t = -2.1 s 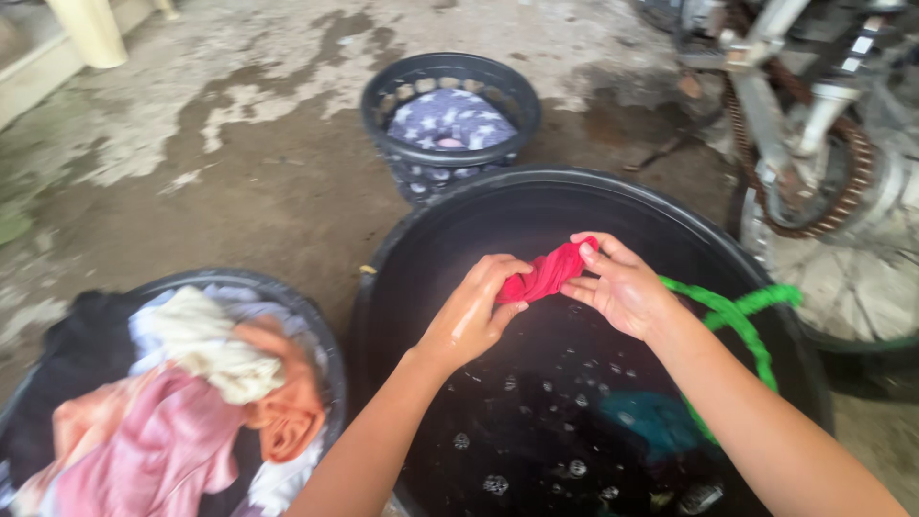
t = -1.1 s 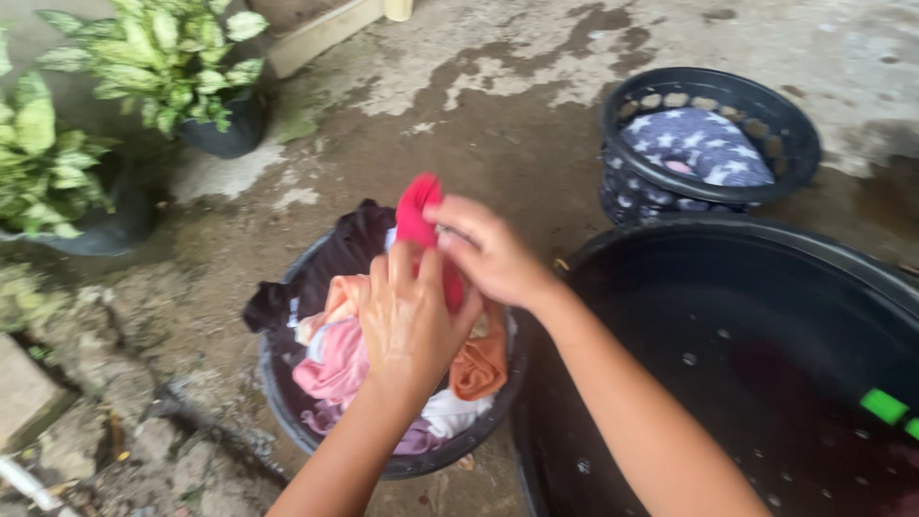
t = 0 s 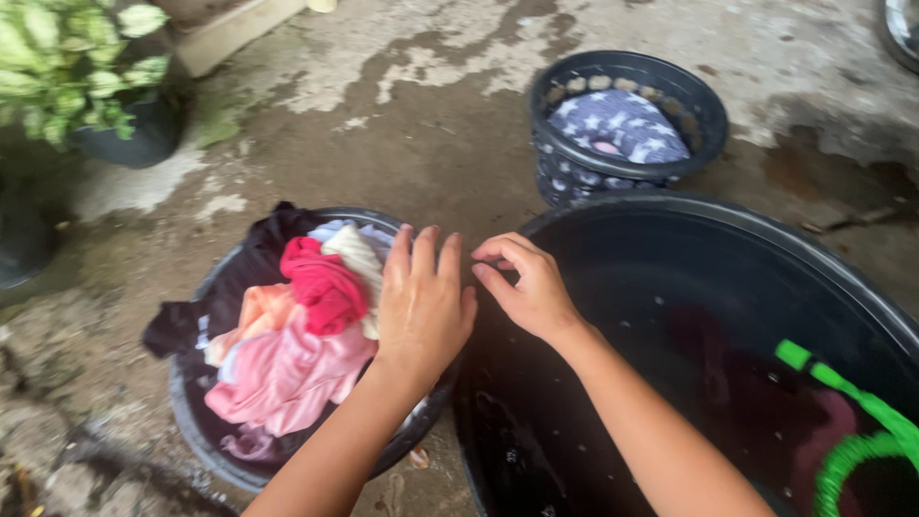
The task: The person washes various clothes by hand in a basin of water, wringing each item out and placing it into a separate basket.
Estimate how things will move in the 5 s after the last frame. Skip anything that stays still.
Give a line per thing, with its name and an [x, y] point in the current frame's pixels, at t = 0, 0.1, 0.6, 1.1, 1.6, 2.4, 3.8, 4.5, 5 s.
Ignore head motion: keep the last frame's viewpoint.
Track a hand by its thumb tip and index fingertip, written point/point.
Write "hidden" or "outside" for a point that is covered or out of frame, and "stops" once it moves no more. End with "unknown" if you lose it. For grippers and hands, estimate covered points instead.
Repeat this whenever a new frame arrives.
maroon underwear: [696, 345] [696, 345] [696, 345] [696, 345] [696, 345] [859, 355] [775, 414] [814, 362] [695, 385]
left hand: [467, 292]/[452, 234] [499, 293]/[483, 241] [598, 336]/[594, 298] [685, 386]/[691, 347] [714, 366]/[723, 330] [743, 403]/[764, 377] [629, 400]/[652, 386] [617, 346]/[647, 273] [572, 359]/[595, 319]
right hand: [477, 268]/[475, 254] [502, 272]/[501, 260] [615, 312]/[616, 307] [716, 381]/[718, 369] [759, 380]/[792, 328] [795, 380]/[785, 373] [844, 442]/[857, 445] [913, 469]/[855, 361] [748, 436]/[740, 367]

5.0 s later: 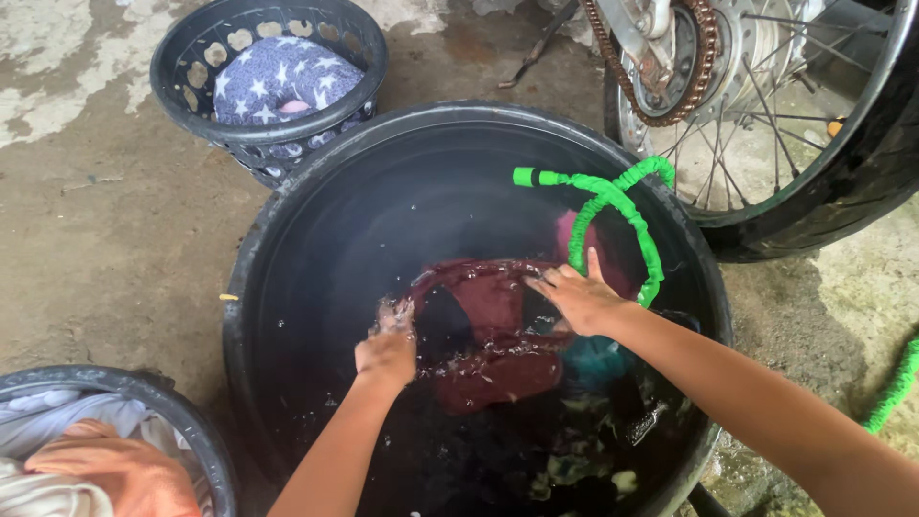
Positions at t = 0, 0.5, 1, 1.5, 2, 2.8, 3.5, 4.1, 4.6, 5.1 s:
maroon underwear: [488, 330] [481, 315] [494, 261] [469, 325] [476, 279] [470, 282] [452, 311] [462, 320] [472, 269] [452, 293]
left hand: [401, 353]/[402, 302] [368, 316]/[378, 271] [534, 247]/[500, 198] [435, 345]/[440, 338] [440, 233]/[460, 231] [427, 275]/[451, 277] [418, 326]/[415, 288] [431, 328]/[413, 287] [443, 280]/[472, 212] [416, 315]/[405, 281]
right hand: [559, 330]/[528, 275] [609, 266]/[610, 255] [525, 225]/[518, 206] [487, 337]/[459, 297] [480, 347]/[473, 293] [481, 273]/[483, 258] [469, 327]/[459, 269] [488, 360]/[476, 304] [481, 329]/[475, 269] [474, 327]/[459, 272]

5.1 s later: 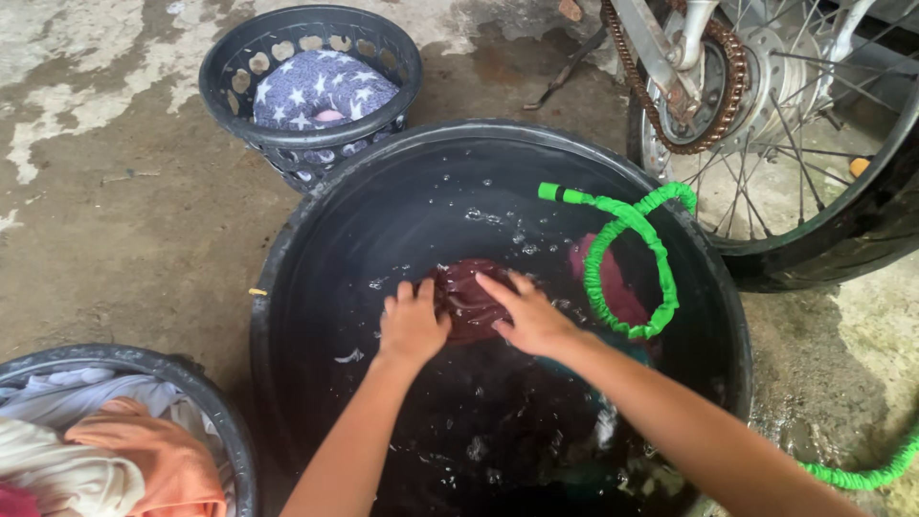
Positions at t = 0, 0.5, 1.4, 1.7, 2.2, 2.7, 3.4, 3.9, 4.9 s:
maroon underwear: [471, 297] [498, 324] [501, 325] [537, 210] [467, 229] [408, 245] outside outside outside
left hand: [437, 316]/[427, 282] [491, 310]/[489, 293] [488, 255]/[520, 243] [482, 185]/[472, 207] [509, 354]/[526, 349] [420, 308]/[416, 280] [41, 462]/outside outside [397, 302]/[391, 291]
right hand: [493, 330]/[481, 276] [502, 367]/[496, 272] [497, 366]/[501, 336] [560, 201]/[561, 204] [480, 257]/[476, 278] [427, 221]/[406, 237] [42, 352]/outside [5, 448]/outside [414, 314]/[410, 288]

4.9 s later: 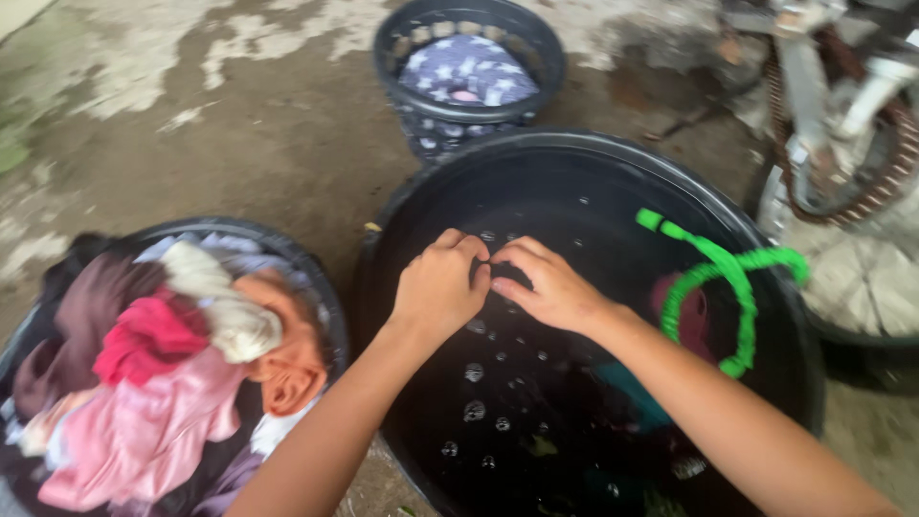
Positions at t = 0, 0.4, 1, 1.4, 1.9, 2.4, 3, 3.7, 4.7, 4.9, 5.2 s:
small black garment: [596, 402] [596, 402] [607, 382] [566, 314] [515, 247] [598, 273] [574, 286] [614, 277] [579, 281] [609, 266] [599, 249]
left hand: [483, 270]/[479, 258] [578, 276]/[580, 270] [575, 352]/[589, 351] [526, 269]/[534, 260] [559, 315]/[564, 278] [596, 253]/[594, 215] [535, 320]/[540, 292] [600, 285]/[610, 247] [562, 280]/[575, 256] [595, 256]/[617, 234] [560, 229]/[558, 210]
right hand: [494, 286]/[494, 262] [591, 299]/[595, 282] [638, 425]/[617, 365] [671, 396]/[665, 375] [663, 381]/[631, 336] [592, 270]/[593, 264] [595, 309]/[598, 291] [617, 280]/[622, 262] [544, 323]/[575, 251] [550, 306]/[561, 270] [625, 265]/[634, 221]

